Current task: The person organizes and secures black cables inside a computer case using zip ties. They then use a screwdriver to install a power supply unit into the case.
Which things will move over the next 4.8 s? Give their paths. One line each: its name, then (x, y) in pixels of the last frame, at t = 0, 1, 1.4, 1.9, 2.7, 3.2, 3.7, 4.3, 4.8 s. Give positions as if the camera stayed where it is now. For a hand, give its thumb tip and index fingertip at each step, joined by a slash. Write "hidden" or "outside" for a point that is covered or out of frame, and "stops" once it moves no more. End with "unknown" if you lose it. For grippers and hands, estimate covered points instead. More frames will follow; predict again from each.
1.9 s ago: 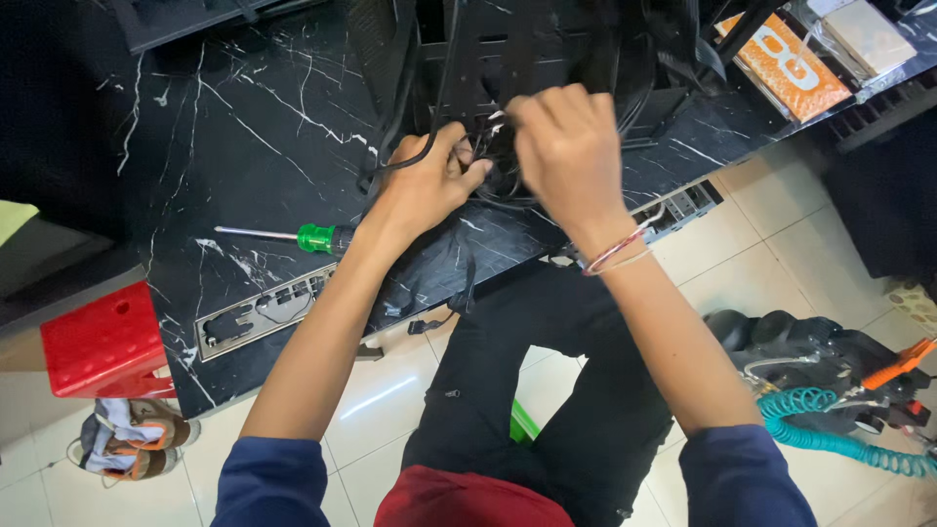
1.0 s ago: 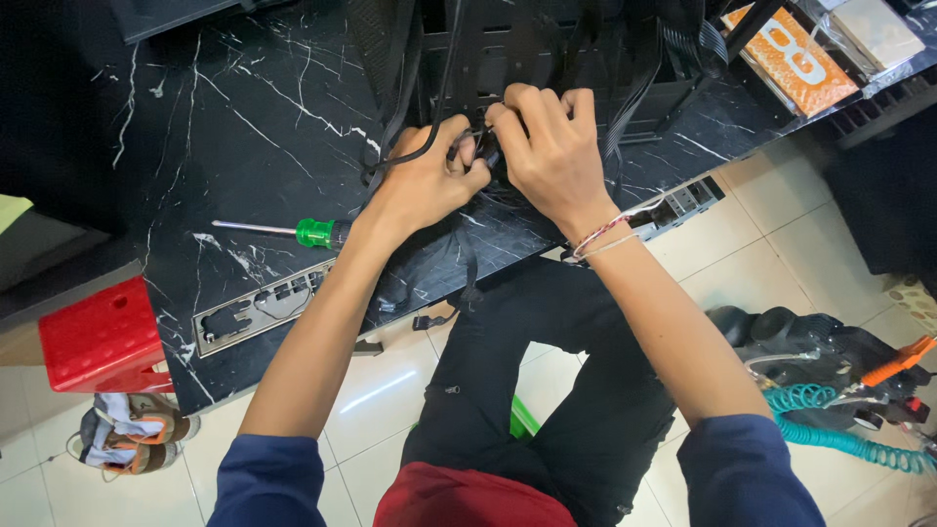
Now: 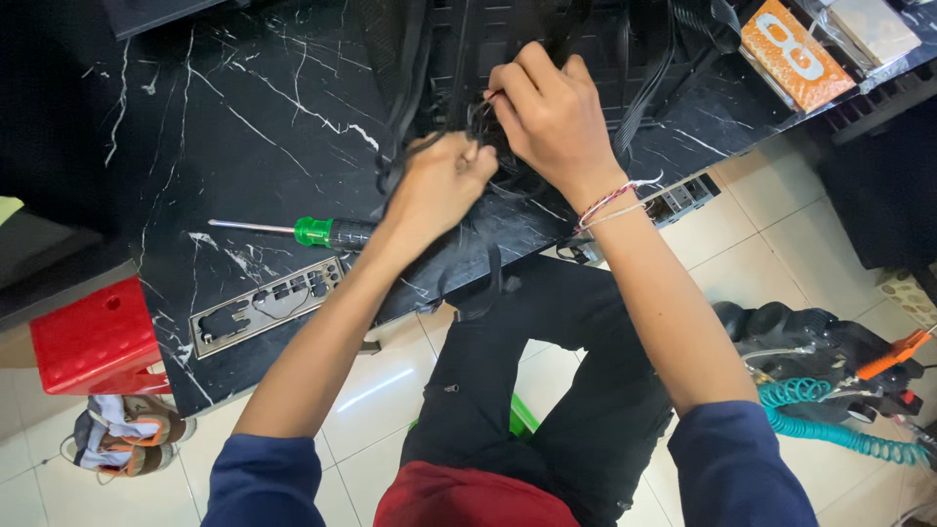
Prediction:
black cable bundle with white connectors: (480, 126) (492, 123) (491, 132) (490, 118) (494, 118) (494, 118) (493, 118) (491, 119) (497, 114)
left hand: (489, 150)/(457, 174) (517, 173)/(500, 178) (475, 145)/(472, 137) (482, 117)/(472, 140) (474, 104)/(483, 92) (469, 97)/(468, 103) (457, 121)/(475, 104) (467, 120)/(467, 99) (481, 107)/(480, 103)
right hand: (501, 81)/(503, 90) (492, 127)/(528, 128) (492, 139)/(511, 144) (492, 130)/(510, 146) (482, 146)/(484, 151) (490, 146)/(509, 167) (492, 155)/(516, 173) (505, 141)/(519, 160) (508, 132)/(511, 145)

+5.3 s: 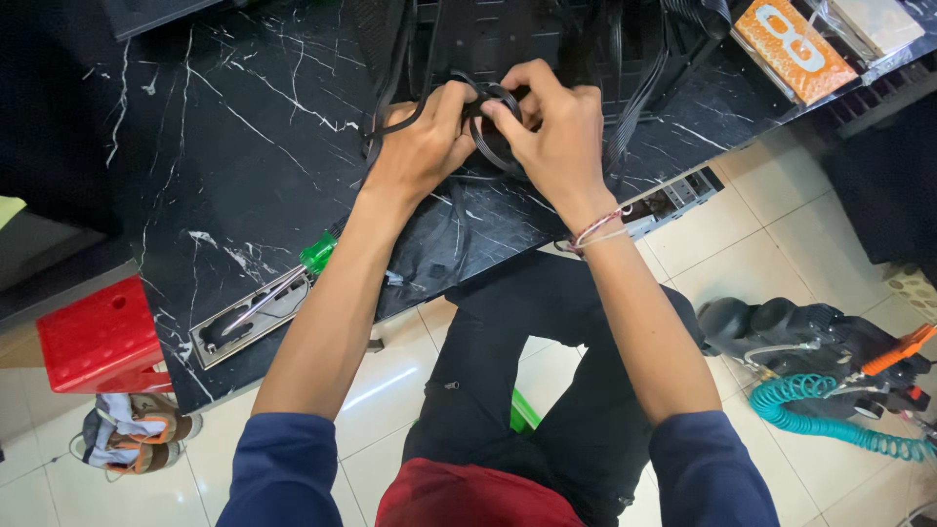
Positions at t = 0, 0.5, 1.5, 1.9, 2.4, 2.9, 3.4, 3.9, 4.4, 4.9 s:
black cable bundle with white connectors: (483, 114) (487, 116) (492, 124) (500, 144) (498, 142) (503, 149) (498, 158) (495, 142) (489, 159) (477, 155)
flat black ribbon cable: (632, 108) (632, 108) (519, 198) (578, 246) (628, 247) (624, 251) (545, 210) (581, 239) (597, 267) (691, 250)
left hand: (472, 110)/(467, 101) (481, 115)/(477, 98) (480, 124)/(460, 115) (480, 147)/(476, 118) (474, 136)/(475, 107) (496, 179)/(495, 128) (493, 173)/(482, 168) (488, 130)/(474, 131) (469, 166)/(487, 121) (478, 152)/(466, 118)
right hand: (489, 105)/(507, 93) (497, 97)/(520, 86) (486, 185)/(501, 175) (515, 257)/(579, 255) (569, 239)/(621, 261) (551, 234)/(629, 258) (482, 198)/(512, 198) (575, 243)/(546, 233) (575, 273)/(567, 287) (639, 275)/(624, 284)

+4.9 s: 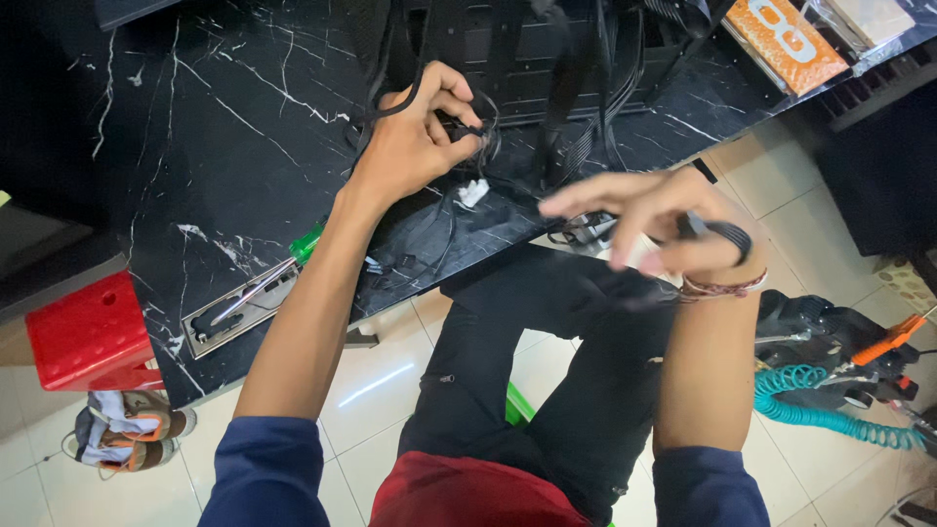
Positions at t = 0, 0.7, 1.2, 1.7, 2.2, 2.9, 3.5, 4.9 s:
black cable bundle with white connectors: (474, 143) (479, 141) (488, 145) (484, 149) (475, 142) (474, 129) (469, 178) (487, 160)
flat black ribbon cable: (688, 234) (648, 189) (642, 139) (645, 55) (723, 109) (627, 103) stops
left hand: (475, 141)/(463, 106) (460, 146)/(481, 122) (498, 145)/(490, 138) (475, 154)/(488, 136) (485, 156)/(493, 120) (456, 131)/(467, 116) (439, 177)/(466, 174) (437, 85)/(451, 102)
right hand: (636, 261)/(621, 270) (586, 221)/(623, 197) (596, 180)/(581, 168) (596, 82)/(673, 6) (676, 159)/(716, 144) (571, 142)/(646, 100) (525, 196)/(533, 188) (481, 120)/(496, 149)

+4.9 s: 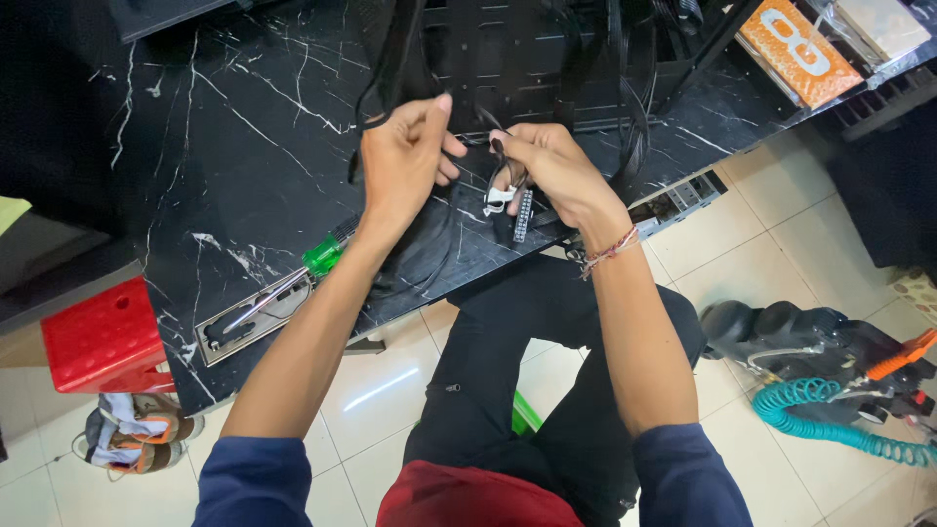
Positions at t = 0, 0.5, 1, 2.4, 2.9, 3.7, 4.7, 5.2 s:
black cable bundle with white connectors: (495, 173) (482, 166) (475, 154) (443, 95) (446, 107) (494, 140) (483, 119) (478, 113)
left hand: (446, 100)/(459, 115) (451, 94)/(459, 105) (429, 94)/(413, 104) (416, 84)/(439, 88) (429, 98)/(435, 92) (427, 99)/(437, 117) (456, 126)/(418, 142) (434, 111)/(426, 113)
right hand: (489, 133)/(504, 161) (482, 132)/(478, 158) (486, 100)/(478, 142) (452, 93)/(456, 88) (469, 108)/(481, 113) (498, 170)/(542, 123) (496, 121)/(509, 137) (481, 120)/(531, 109)

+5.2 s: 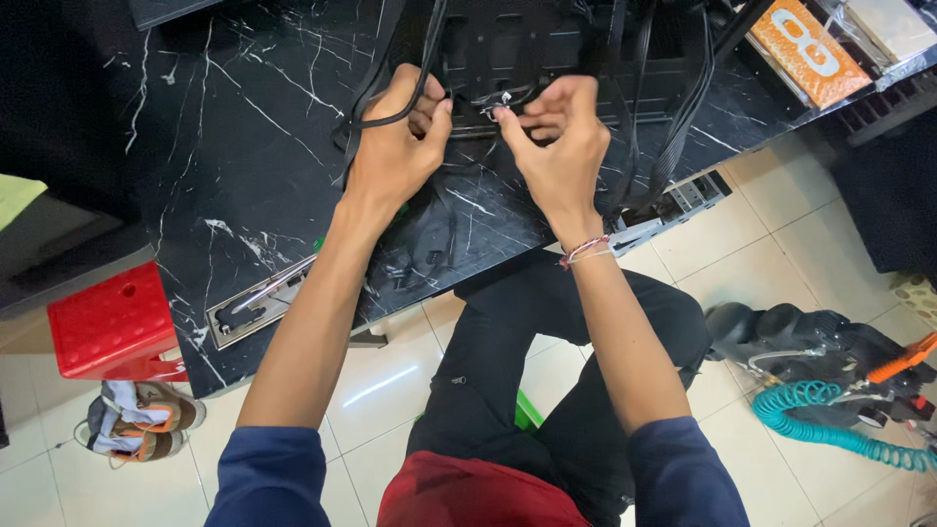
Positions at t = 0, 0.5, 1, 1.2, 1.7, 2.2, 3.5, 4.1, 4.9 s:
left hand: (448, 101)/(440, 103) (454, 101)/(446, 111) (455, 100)/(448, 115) (455, 99)/(446, 114) (457, 108)/(444, 121) (458, 110)/(446, 121) (460, 121)/(454, 125) (466, 121)/(464, 114) (461, 120)/(469, 103)
right hand: (495, 111)/(544, 101) (511, 125)/(504, 119) (525, 110)/(516, 100) (498, 139)/(507, 114) (500, 105)/(497, 99) (507, 102)/(510, 110) (504, 122)/(492, 98) (505, 133)/(494, 92) (514, 141)/(506, 149)

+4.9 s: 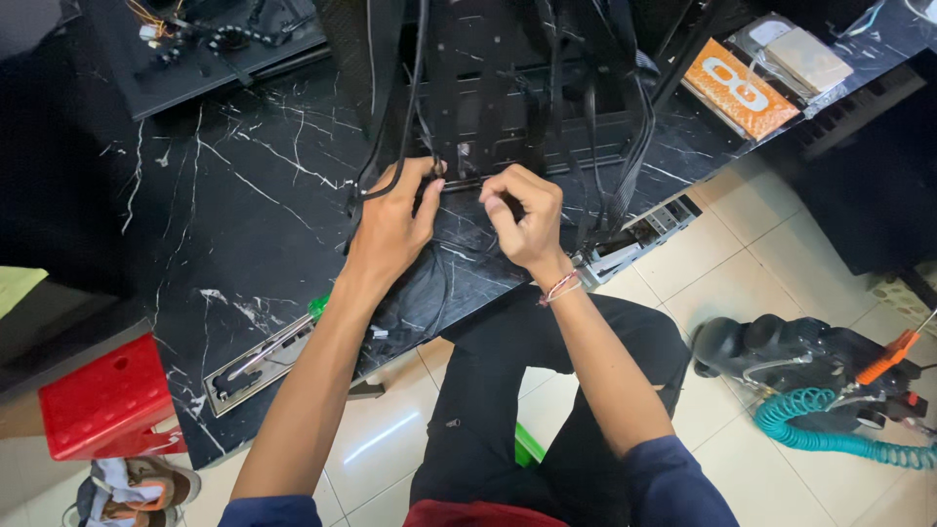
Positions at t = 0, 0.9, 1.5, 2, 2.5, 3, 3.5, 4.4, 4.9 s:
green-handled screwdriver: (310, 315) (310, 315) (310, 315) (310, 315) (310, 315) (310, 315) (294, 301) (272, 244) (256, 257)
metal I/O shield plate: (268, 362) (268, 362) (268, 362) (268, 362) (268, 362) (268, 362) (258, 354) (225, 291) (216, 306)
black cable bundle with white connectors: (454, 173) (449, 171) (442, 160) (447, 176) (400, 197) stops
black cable with blue plug: hidden (479, 183) (507, 187) (507, 243) (467, 240) (451, 235) stops
left hand: (436, 182)/(442, 166) (453, 206)/(449, 180) (468, 183)/(453, 155) (464, 201)/(460, 181) (389, 252)/(405, 251) (307, 283)/(295, 266) (283, 366)/(287, 356) (274, 304)/(274, 285) (266, 301)/(270, 294)
right hand: (486, 195)/(479, 203) (496, 206)/(486, 183) (521, 215)/(496, 194) (509, 264)/(499, 258) (477, 253)/(470, 255) (366, 304)/(342, 303) (321, 298)/(280, 283) (294, 256)/(265, 244) (273, 271)/(257, 248)

